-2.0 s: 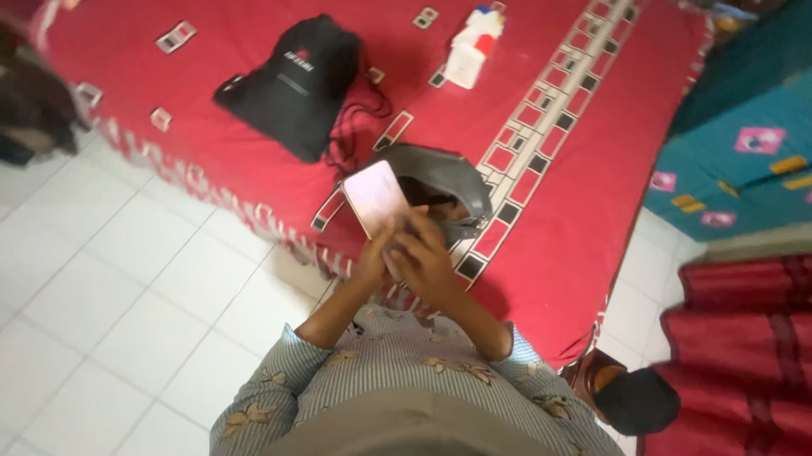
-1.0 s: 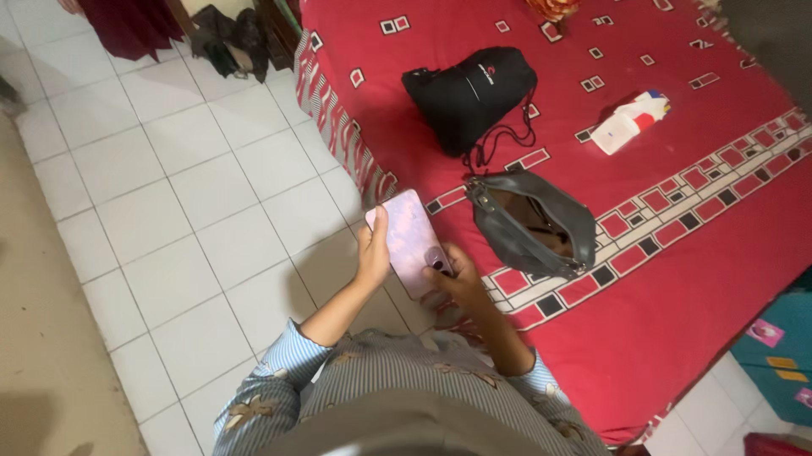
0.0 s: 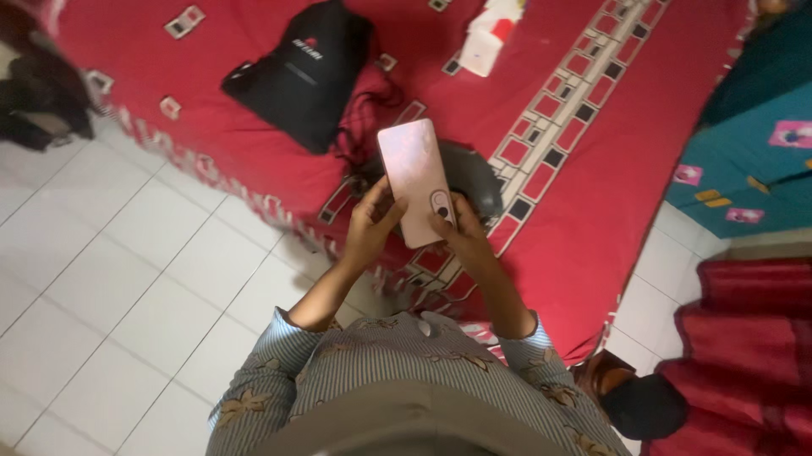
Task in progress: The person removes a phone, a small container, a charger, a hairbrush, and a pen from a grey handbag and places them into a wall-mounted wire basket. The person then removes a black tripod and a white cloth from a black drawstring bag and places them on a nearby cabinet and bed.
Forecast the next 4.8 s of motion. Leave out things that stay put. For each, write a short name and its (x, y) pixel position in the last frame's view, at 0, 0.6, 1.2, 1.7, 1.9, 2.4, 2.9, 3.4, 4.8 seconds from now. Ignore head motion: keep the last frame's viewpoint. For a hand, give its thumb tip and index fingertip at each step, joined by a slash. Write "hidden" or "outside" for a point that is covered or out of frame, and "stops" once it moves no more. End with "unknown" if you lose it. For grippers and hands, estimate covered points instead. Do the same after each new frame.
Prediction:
pink smartphone: (417, 181) (515, 166) (531, 188) stops
grey leather handbag: (454, 185) (454, 185) (454, 185) (454, 185) (454, 185) (426, 189) (427, 193) (428, 194) (429, 178)
left hand: (404, 201)/(402, 170) (502, 176)/(498, 146) (482, 173)/(484, 153) (471, 175)/(472, 153) (464, 171)/(465, 147) (408, 188)/(415, 149) (407, 192)/(413, 155) (411, 195)/(413, 163) (433, 183)/(429, 164)
right hand: (434, 217)/(434, 202) (534, 183)/(527, 173) (536, 191)/(535, 189) (526, 193)/(533, 191) (500, 181)/(508, 174) (429, 199)/(423, 192) (434, 203)/(427, 194) (432, 215)/(416, 200) (428, 186)/(432, 177)

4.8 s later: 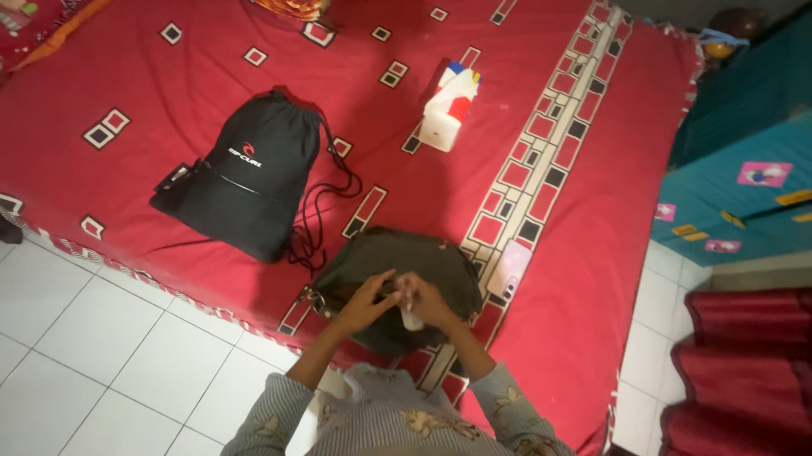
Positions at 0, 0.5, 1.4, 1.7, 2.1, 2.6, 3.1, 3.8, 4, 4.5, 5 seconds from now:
small jar with blue lid: (411, 317) (452, 333) (650, 410) outside outside outside outside outside outside outside outside
translucent pink hair claw clip: (405, 290) (430, 280) (535, 347) (600, 430) outside outside outside outside outside outside outside
left hand: (398, 297)/(393, 269) (441, 295)/(430, 255) (523, 323)/(575, 315) (602, 409)/(651, 425) outside outside outside outside outside outside outside
right hand: (394, 295)/(398, 284) (436, 313)/(449, 259) (627, 432)/(679, 394) outside outside outside outside outside outside outside outside

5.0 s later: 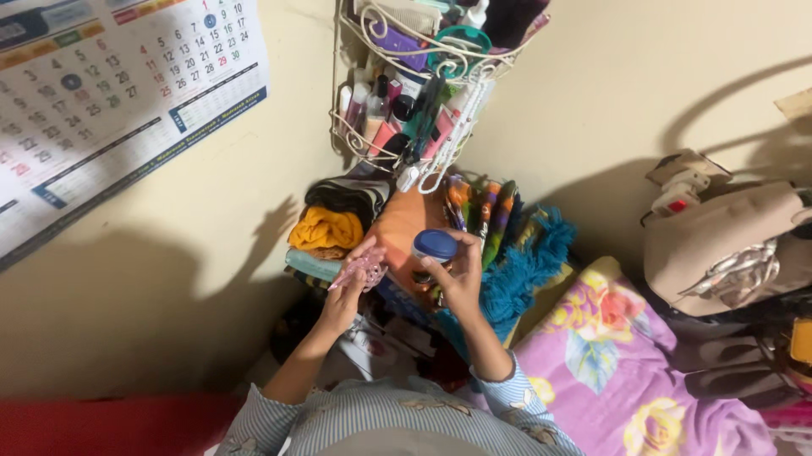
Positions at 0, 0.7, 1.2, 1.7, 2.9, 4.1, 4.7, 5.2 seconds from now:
small jar with blue lid: (435, 247) (448, 169) (446, 117) (408, 119) (405, 112) (400, 95) stops
translucent pink hair claw clip: (360, 269) (379, 207) (376, 156) (375, 150) (381, 153) (372, 157) (380, 146) (468, 14)
left hand: (363, 269)/(371, 241) (380, 201)/(386, 178) (379, 149)/(384, 129) (371, 139)/(373, 119) (382, 140)/(379, 118) (370, 146)/(370, 123) (379, 147)/(372, 107) (386, 124)/(379, 84)
right hand: (424, 260)/(449, 236) (438, 186)/(466, 164) (441, 134)/(467, 116) (429, 137)/(434, 123) (408, 135)/(424, 115) (432, 136)/(433, 127) (396, 144)/(398, 123) (461, 22)/(475, 8)

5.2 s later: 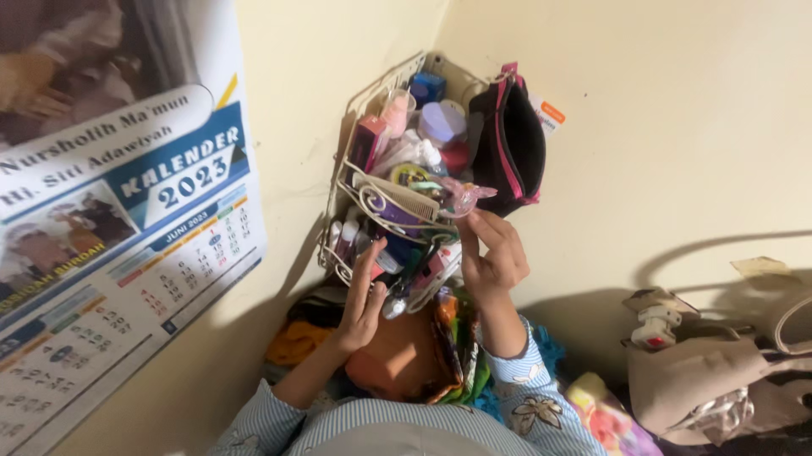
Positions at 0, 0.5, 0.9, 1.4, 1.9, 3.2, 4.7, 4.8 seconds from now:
translucent pink hair claw clip: (463, 196) (450, 164) (449, 168) (449, 173) (449, 173) hidden hidden hidden
left hand: (382, 282)/(375, 243) (389, 266)/(381, 227) (399, 270)/(389, 233) (409, 291)/(406, 256) (430, 385)/(442, 359) outside unknown
right hand: (460, 214)/(474, 215) (455, 184)/(461, 181) (456, 189)/(466, 189) (457, 256)/(471, 242) (461, 385)/(473, 380) outside unknown

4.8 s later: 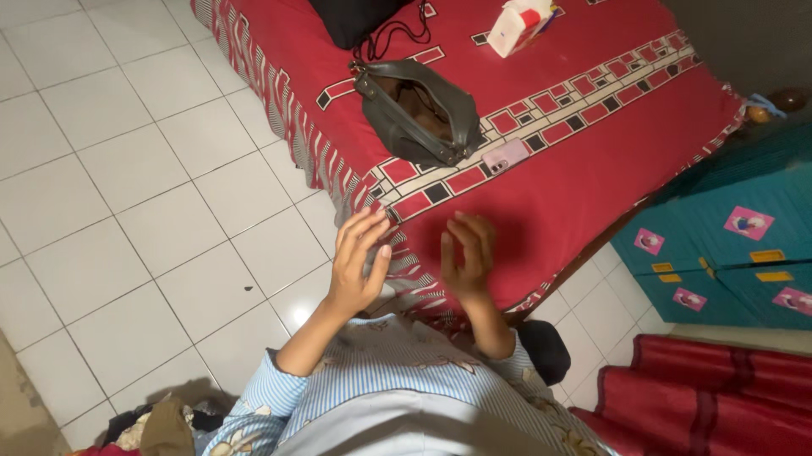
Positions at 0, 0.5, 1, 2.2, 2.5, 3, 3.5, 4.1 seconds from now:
grey leather handbag: (420, 111) (420, 111) (420, 111) (420, 109) (413, 123) (414, 127) (411, 116) (455, 64)
left hand: (385, 248)/(384, 224) (360, 125)/(367, 103) (394, 70)/(403, 50) (400, 102)/(421, 66) (389, 115)/(418, 99) (388, 119)/(402, 116) (382, 123)/(400, 118) (422, 61)/(441, 42)
right hand: (447, 233)/(452, 224) (426, 131)/(431, 124) (444, 100)/(452, 91) (438, 128)/(439, 106) (423, 144)/(422, 128) (437, 131)/(456, 121) (462, 102)/(472, 113) (506, 75)/(501, 71)

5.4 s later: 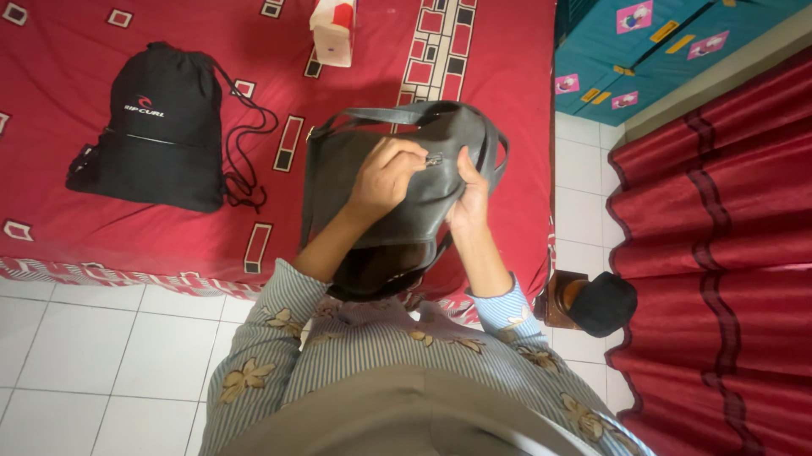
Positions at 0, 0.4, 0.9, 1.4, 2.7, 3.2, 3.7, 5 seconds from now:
grey leather handbag: (391, 196) (419, 199) (428, 195) (430, 198) (379, 187) (380, 173) (388, 172) (380, 169)
white charger bunched with brown hair accessory: hidden hidden hidden hidden hidden (400, 142) hidden (477, 157)
left hand: (414, 164)/(420, 165) (345, 177)/(346, 176) (415, 172)/(408, 158) (420, 192)/(417, 153) (395, 148)/(405, 135) (398, 128)/(406, 114) (408, 148)/(424, 132) (407, 136)/(417, 124)
right hand: (467, 150)/(449, 146) (522, 138)/(503, 131) (512, 146)/(494, 139) (512, 153)/(489, 145) (458, 167)/(463, 162) (408, 185)/(401, 171) (408, 159)/(412, 157) (475, 163)/(490, 145)

